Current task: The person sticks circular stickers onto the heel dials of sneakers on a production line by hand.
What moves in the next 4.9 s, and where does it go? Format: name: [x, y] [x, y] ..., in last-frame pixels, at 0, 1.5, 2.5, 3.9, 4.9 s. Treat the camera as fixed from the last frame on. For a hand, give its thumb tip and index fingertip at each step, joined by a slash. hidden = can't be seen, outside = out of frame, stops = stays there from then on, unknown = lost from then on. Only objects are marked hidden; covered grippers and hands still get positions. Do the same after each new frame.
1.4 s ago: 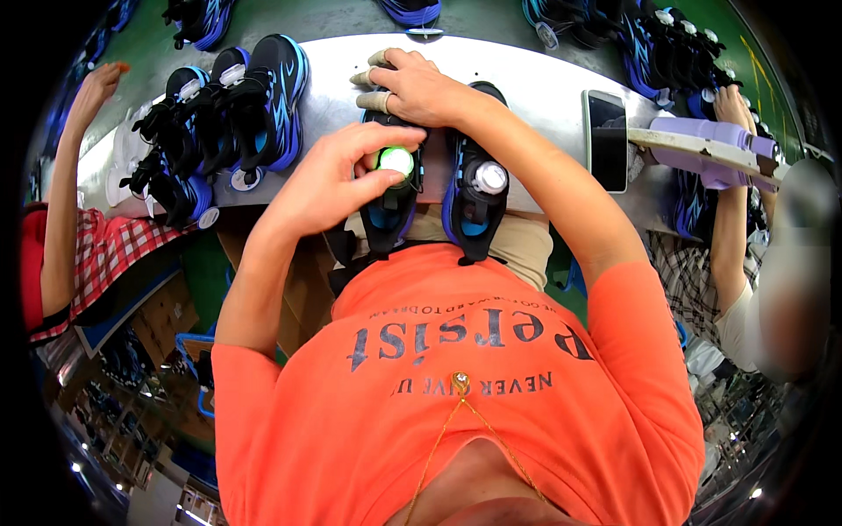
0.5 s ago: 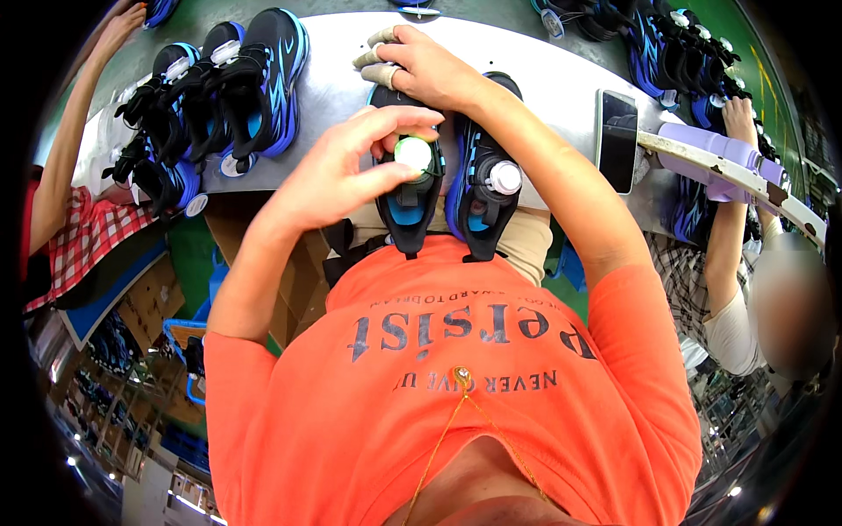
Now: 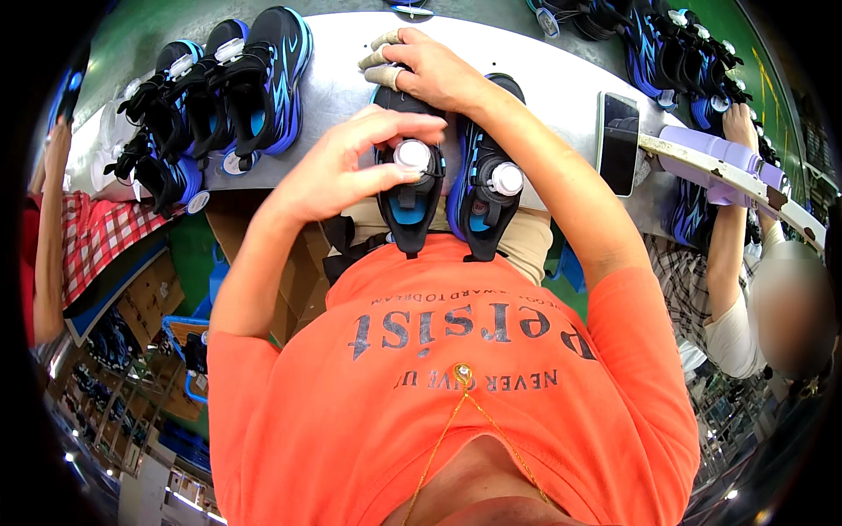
black and blue sneaker: [408, 171] [418, 132] [416, 125] outside outside
black and blue sneaker: [488, 174] [488, 174] [488, 174] outside outside
silver-toed black sneaker: hidden hidden hidden outside [469, 86]
silver-toed black sneaker: hidden hidden hidden outside [476, 137]
left hand: [411, 182]/[432, 129] [385, 168]/[411, 170] [386, 165]/[413, 168] outside [454, 112]/[452, 103]
right hand: [380, 75]/[363, 64] [406, 169]/[391, 144] [434, 165]/[398, 121] outside [514, 156]/[502, 118]

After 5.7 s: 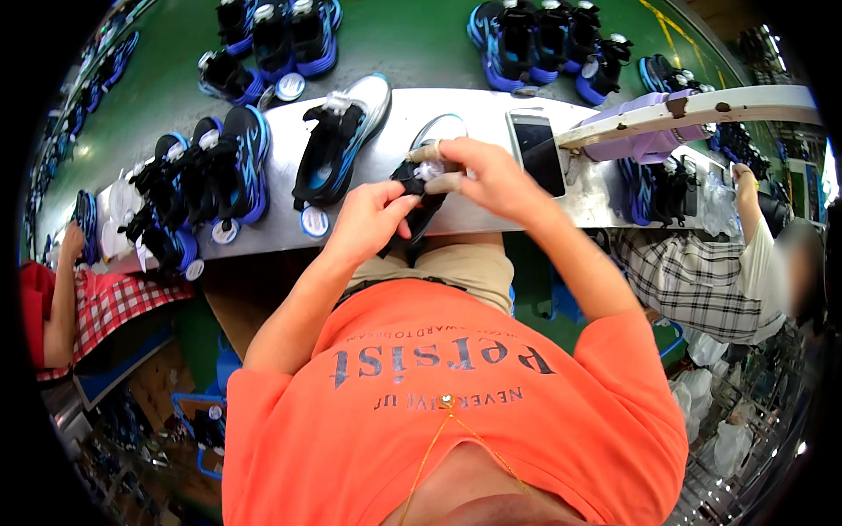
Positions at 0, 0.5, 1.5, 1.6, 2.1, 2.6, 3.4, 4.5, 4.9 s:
silver-toed black sneaker: [341, 139] [341, 139] [340, 186] [346, 183] [353, 184] [357, 183] [359, 182] [354, 174] [354, 174]
silver-toed black sneaker: [424, 181] [426, 198] [426, 198] [426, 198] [426, 198] [424, 191] [425, 192] [411, 194] [412, 194]
left hand: [411, 203]/[414, 211] [355, 183]/[360, 173] [353, 184]/[353, 196] [358, 185]/[358, 197] [364, 189]/[363, 201] [396, 170]/[388, 152] [384, 171]/[382, 138] [405, 213]/[411, 229] [406, 216]/[415, 228]
right hand: [430, 188]/[421, 155] [429, 143]/[421, 120] [377, 174]/[356, 152] [373, 168]/[361, 147] [368, 175]/[370, 155] [434, 196]/[429, 163] [427, 187]/[448, 172] [407, 202]/[401, 174] [407, 205]/[401, 178]

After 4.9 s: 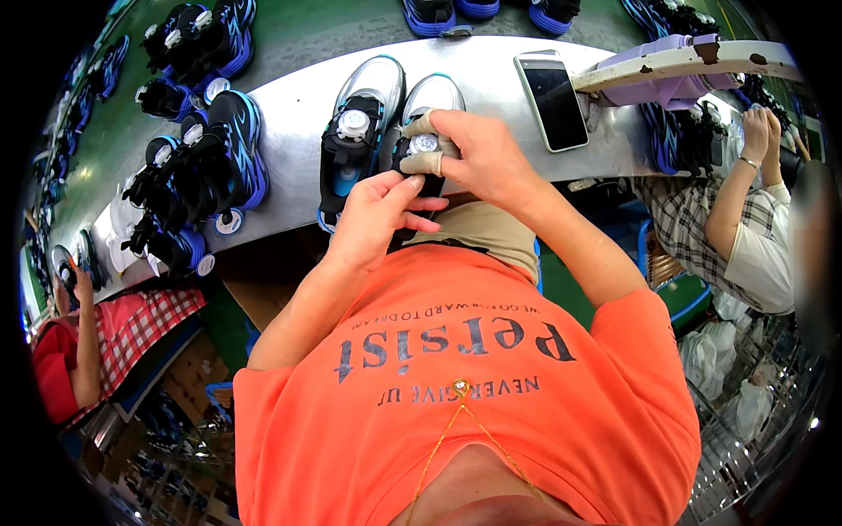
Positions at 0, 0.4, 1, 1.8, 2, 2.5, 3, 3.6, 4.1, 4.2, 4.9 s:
right hand: [420, 163]/[410, 134] [421, 161]/[408, 132] [424, 164]/[413, 138] [430, 162]/[416, 125] [439, 166]/[413, 125] [427, 162]/[420, 128] [419, 157]/[416, 129] [409, 160]/[402, 133] [435, 157]/[426, 117] [437, 157]/[426, 117] [434, 157]/[419, 126]

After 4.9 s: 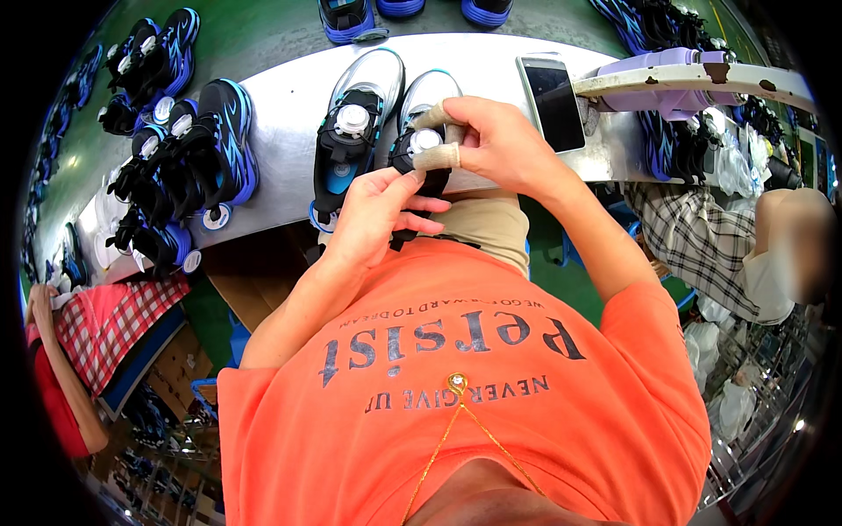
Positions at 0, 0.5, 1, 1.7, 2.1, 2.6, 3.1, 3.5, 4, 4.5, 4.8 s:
silver-toed black sneaker: [354, 131] [354, 131] [361, 147] [359, 145] [357, 142] [357, 138] [354, 136] [355, 136] [352, 137] [348, 138] [344, 135]
left hand: [419, 169]/[430, 184] [394, 161]/[396, 160] [371, 148]/[377, 100] [370, 151]/[362, 107] [333, 145]/[342, 121] [336, 166]/[359, 168] [341, 164]/[370, 163] [343, 162]/[371, 165] [346, 157]/[372, 163] [344, 156]/[369, 162] [348, 164]/[371, 168]
right hand: [433, 156]/[418, 122] [425, 102]/[414, 68] [343, 78]/[333, 66] [351, 79]/[339, 66] [344, 72]/[337, 55] [400, 103]/[360, 86] [360, 155]/[350, 130] [366, 156]/[346, 140] [372, 150]/[358, 115] [371, 145]/[347, 120] [362, 151]/[356, 124]

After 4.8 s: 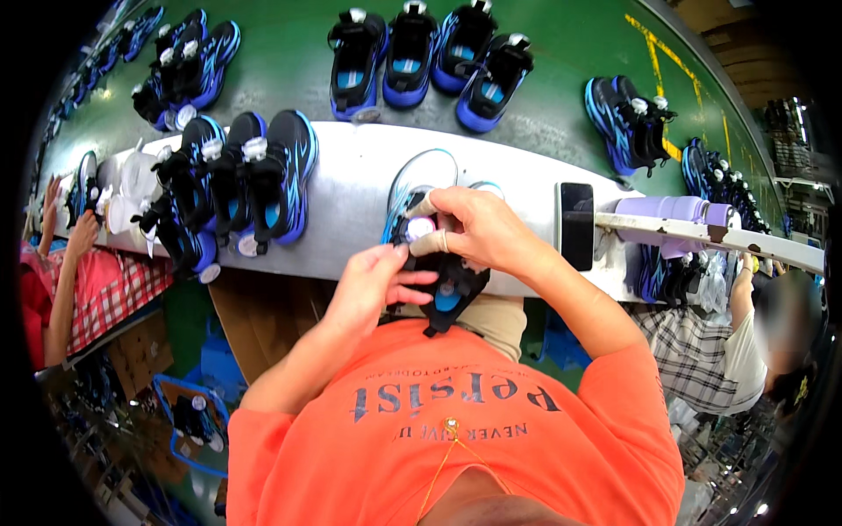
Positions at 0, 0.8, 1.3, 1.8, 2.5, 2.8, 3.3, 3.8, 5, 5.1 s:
silver-toed black sneaker: [418, 226] [479, 54] [445, 108] stops
silver-toed black sneaker: [463, 266] [509, 90] [501, 93] stops
black and blue sneaker: [355, 63] [355, 63] [364, 79] [360, 202] [360, 202] [360, 202] [360, 202] [360, 202] [394, 219] [399, 218]
black and blue sneaker: [409, 55] [409, 55] [420, 67] [440, 227] [462, 245] [466, 247] [461, 248] [456, 266] stops
black and blue sneaker: [460, 46] [567, 53] [554, 63] stops
black and blue sneaker: [496, 83] [594, 96] [582, 103] stops
left hand: [406, 249]/[420, 256] [495, 94]/[487, 91] [406, 110]/[393, 90] [379, 279]/[392, 237] [418, 202]/[417, 191] [432, 222]/[422, 225] [431, 232]/[429, 246] [340, 228]/[337, 215] [389, 241]/[396, 248] [396, 235]/[404, 240]
right hand: [424, 242]/[422, 214] [570, 82]/[582, 71] [530, 153]/[528, 146] [489, 197]/[457, 162] [462, 246]/[447, 212] [459, 238]/[451, 201] [459, 227]/[461, 204] [465, 186]/[458, 169] [402, 233]/[397, 213] [404, 215]/[406, 192]

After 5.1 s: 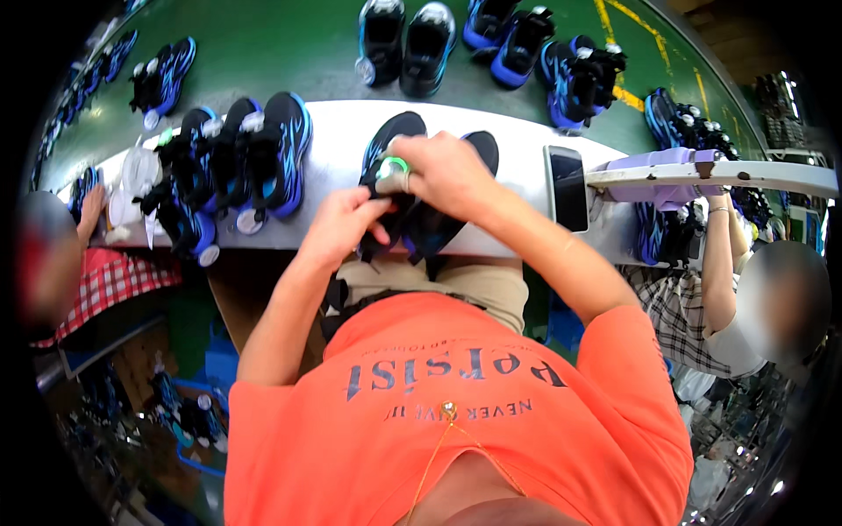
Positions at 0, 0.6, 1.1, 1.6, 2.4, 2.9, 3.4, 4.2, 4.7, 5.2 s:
black and blue sneaker: [389, 181] [395, 196] [396, 202] [397, 205] [400, 200] [400, 200] [400, 200] [400, 200] [400, 200] [402, 224]
black and blue sneaker: [447, 200] [453, 201] [451, 202] [448, 205] [448, 205] [459, 202] [457, 209] [464, 208] [461, 207] [465, 213]
left hand: [387, 200]/[395, 206] [392, 234]/[393, 239] [396, 202]/[407, 180] [382, 242]/[366, 196] [365, 192]/[364, 169] [413, 213]/[417, 205] [435, 241]/[441, 251] [454, 237]/[466, 246] [456, 234]/[467, 244] [406, 231]/[427, 199]
right hand: [394, 178]/[394, 157] [475, 210]/[450, 185] [455, 201]/[456, 178] [429, 205]/[391, 177] [470, 184]/[452, 143] [460, 205]/[456, 178] [455, 222]/[436, 205] [473, 224]/[461, 198] [468, 221]/[460, 195] [381, 166]/[373, 141]

